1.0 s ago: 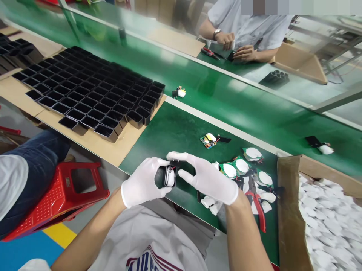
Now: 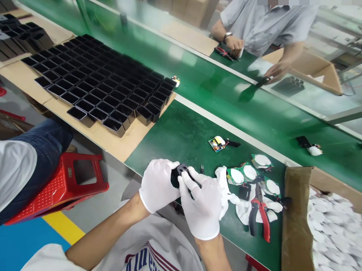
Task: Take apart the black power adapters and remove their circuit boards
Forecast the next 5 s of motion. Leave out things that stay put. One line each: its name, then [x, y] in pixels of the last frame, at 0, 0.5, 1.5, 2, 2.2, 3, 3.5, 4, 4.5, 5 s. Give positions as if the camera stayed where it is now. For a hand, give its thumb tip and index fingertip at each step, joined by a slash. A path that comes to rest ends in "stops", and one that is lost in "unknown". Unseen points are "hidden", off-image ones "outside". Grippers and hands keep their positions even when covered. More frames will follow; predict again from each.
left hand: [177, 174]/[178, 165] [177, 173]/[177, 168] [176, 176]/[177, 169] [177, 176]/[177, 173] [175, 177]/[177, 173] [155, 150]/[159, 149] [155, 152]/[159, 150] [159, 158]/[162, 154] stops

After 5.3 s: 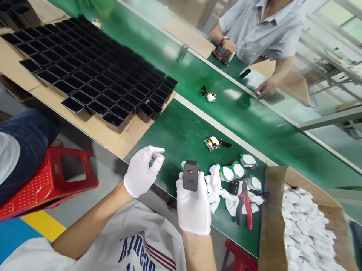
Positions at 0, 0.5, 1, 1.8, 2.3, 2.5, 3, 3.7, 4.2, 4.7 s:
black power adapter: [191, 176] [185, 170] [178, 173] [179, 173] [183, 166] [185, 167] [183, 169] [181, 167] [178, 172] [181, 173]
left hand: [161, 155]/[163, 153] [172, 174]/[174, 156] [177, 173]/[179, 160] [174, 173]/[180, 162] [162, 154]/[164, 145] [161, 151]/[163, 145] [163, 155]/[164, 148] [164, 155]/[164, 148] [159, 149]/[162, 145] [160, 148]/[163, 144]
right hand: [183, 179]/[188, 169] [188, 172]/[190, 170] [183, 172]/[181, 171] [179, 174]/[179, 169] [188, 169]/[188, 166] [182, 168]/[182, 165] [183, 168]/[187, 164] [181, 169]/[182, 164] [176, 173]/[178, 168] [184, 176]/[187, 173]

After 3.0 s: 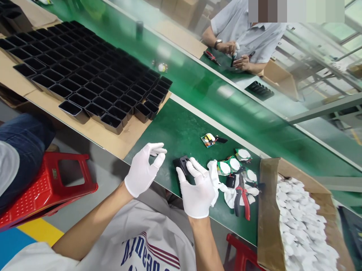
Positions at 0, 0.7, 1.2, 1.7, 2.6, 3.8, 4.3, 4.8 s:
black power adapter: [183, 166] [181, 163] [177, 167] [180, 167] [191, 175] [219, 113] [214, 98] [199, 73]
left hand: [163, 152]/[163, 146] [163, 153]/[164, 146] [159, 147]/[161, 143] [159, 146]/[162, 142] [168, 164]/[172, 151] [218, 124]/[217, 110] [216, 89]/[207, 75] [196, 129]/[197, 124]
right hand: [182, 165]/[187, 161] [180, 166]/[182, 160] [176, 169]/[177, 165] [184, 172]/[187, 169] [179, 185]/[170, 174] [291, 148]/[274, 145] unknown

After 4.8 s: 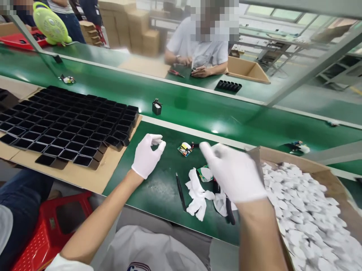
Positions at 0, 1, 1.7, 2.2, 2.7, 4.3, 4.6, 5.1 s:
black adapter housing: [114, 143] [167, 166] [174, 170] [168, 169] [168, 176] hidden [163, 176] [163, 175]
circuit board with black plug cap: [185, 149] [194, 158] [199, 161] [200, 167] [183, 178] [174, 180] [174, 181] [171, 180]
left hand: [162, 144]/[161, 140] [164, 174]/[163, 170] [177, 176]/[174, 161] [164, 175]/[175, 162] [158, 177]/[174, 170] unknown
right hand: [199, 149]/[205, 157] [188, 156]/[191, 147] [202, 155]/[196, 147] [201, 161]/[192, 149] [181, 183]/[176, 160] [169, 184]/[171, 162] [169, 191]/[171, 167] [166, 191]/[169, 161]

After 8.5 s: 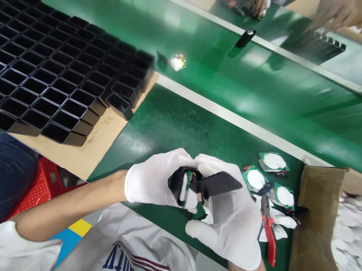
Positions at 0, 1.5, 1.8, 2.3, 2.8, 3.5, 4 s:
black adapter housing: hidden [171, 267] [156, 212] [151, 176] [150, 182] [173, 220] [158, 200]
circuit board with black plug cap: [188, 188] outside [161, 214] [153, 177] [153, 183] [164, 192] [176, 201]
right hand: [179, 223]/[199, 168] outside/[197, 251] outside [152, 193]/[148, 177] [151, 200]/[157, 182] [181, 211]/[159, 193] [168, 214]/[175, 198]

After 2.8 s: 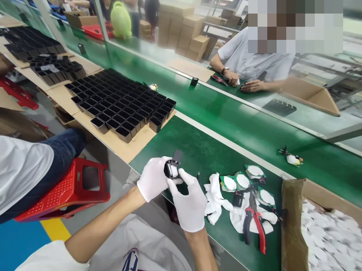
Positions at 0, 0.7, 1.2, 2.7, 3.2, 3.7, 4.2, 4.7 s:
black adapter housing: [171, 170] [190, 178] [180, 172] [173, 175] [172, 176] [174, 176] [177, 177] [183, 171]
circuit board with black plug cap: [173, 171] [182, 171] [191, 172] [176, 175] [175, 177] [177, 177] hidden hidden
left hand: [178, 177]/[174, 162] [189, 180]/[187, 160] [178, 177]/[178, 160] [174, 173]/[171, 168] [175, 179]/[174, 170] [178, 182]/[175, 173] [176, 174]/[176, 170] [182, 170]/[183, 171]
right hand: [174, 178]/[177, 167] [194, 178]/[180, 170] [186, 178]/[190, 171] [176, 177]/[177, 167] [190, 172]/[187, 162] [182, 176]/[180, 167] [182, 178]/[182, 175] [189, 176]/[185, 168]

